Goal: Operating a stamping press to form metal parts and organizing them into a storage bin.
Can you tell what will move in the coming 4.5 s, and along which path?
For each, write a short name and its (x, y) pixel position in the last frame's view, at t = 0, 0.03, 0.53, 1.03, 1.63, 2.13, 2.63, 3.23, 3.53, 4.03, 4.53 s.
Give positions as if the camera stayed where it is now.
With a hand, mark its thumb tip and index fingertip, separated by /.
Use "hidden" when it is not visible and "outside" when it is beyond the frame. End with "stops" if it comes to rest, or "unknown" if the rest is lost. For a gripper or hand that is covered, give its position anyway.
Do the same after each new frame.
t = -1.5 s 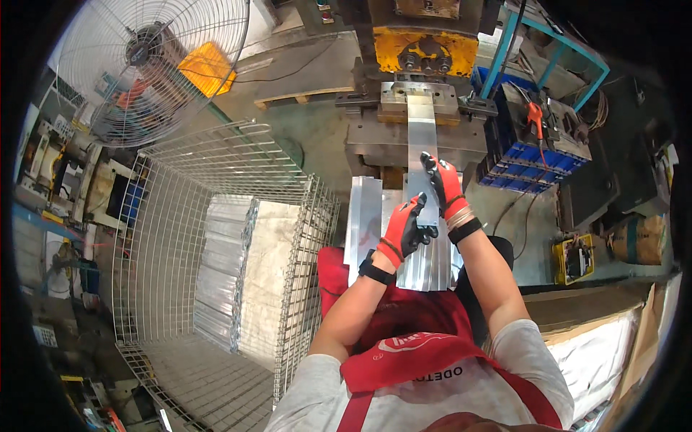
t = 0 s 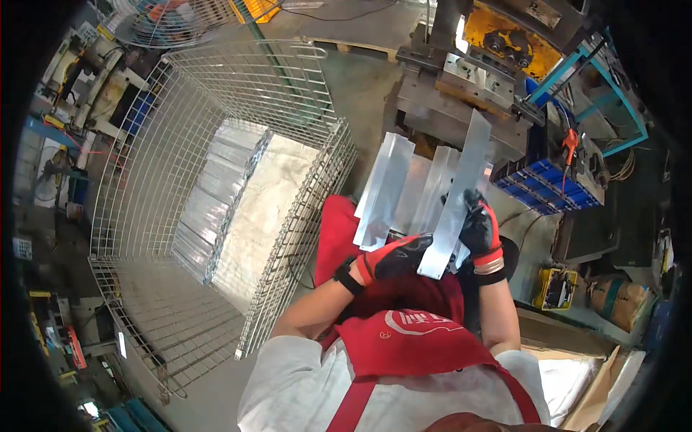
flat silver metal strip: (458, 194) (457, 197) (399, 184) (393, 190) (393, 190) hidden hidden hidden hidden hidden hidden
flat silver metal strip: hidden hidden hidden hidden (430, 203) (455, 197) (468, 141) stops
left hand: (420, 259)/(436, 241) (418, 263)/(434, 244) (406, 242)/(378, 218) (409, 241)/(389, 207) (419, 253)/(407, 220) (425, 248)/(430, 226) (458, 184)/(466, 177) (463, 168)/(466, 183) stops
right hand: (477, 200)/(471, 189) (472, 202)/(464, 191) (464, 211)/(450, 202) (485, 221)/(472, 211) (485, 226)/(471, 216) (462, 210)/(459, 194) (474, 132)/(468, 137) stops

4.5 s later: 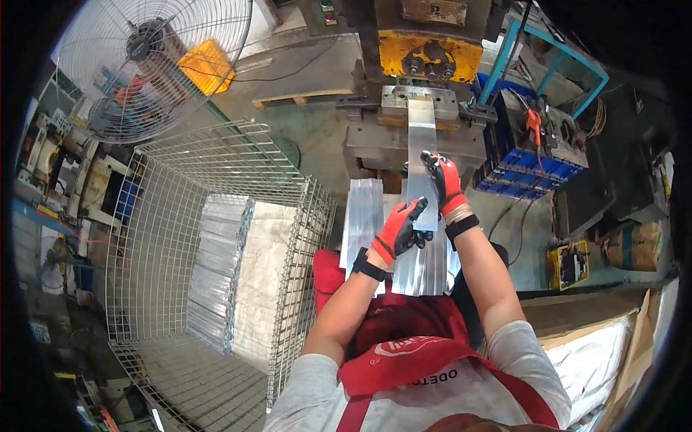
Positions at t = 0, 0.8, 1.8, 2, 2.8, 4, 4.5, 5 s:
flat silver metal strip: (422, 165) (406, 235) (419, 172) (418, 169) (422, 168) (420, 164) (436, 224) (376, 236)
left hand: (423, 199)/(429, 212) (382, 256)/(375, 245) (410, 212)/(427, 223) (413, 208)/(425, 214) (420, 199)/(427, 206) (418, 199)/(429, 205) (410, 290)/(422, 271) (368, 257)/(364, 260)
right hand: (429, 157)/(422, 157) (430, 233)/(423, 211) (427, 154)/(425, 155) (428, 155)/(421, 156) (425, 161)/(419, 165) (429, 159)/(420, 159) (457, 219)/(446, 212) (424, 238)/(415, 230)

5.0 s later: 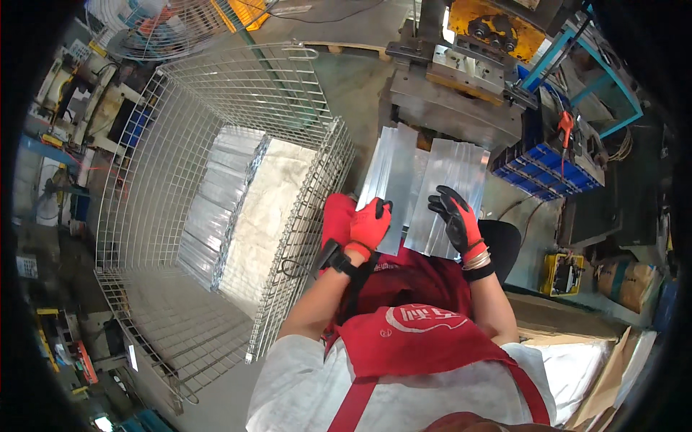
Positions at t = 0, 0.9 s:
left hand: (387, 207)/(382, 209) (434, 239)/(421, 217)
right hand: (449, 199)/(441, 189) (483, 212)/(474, 204)

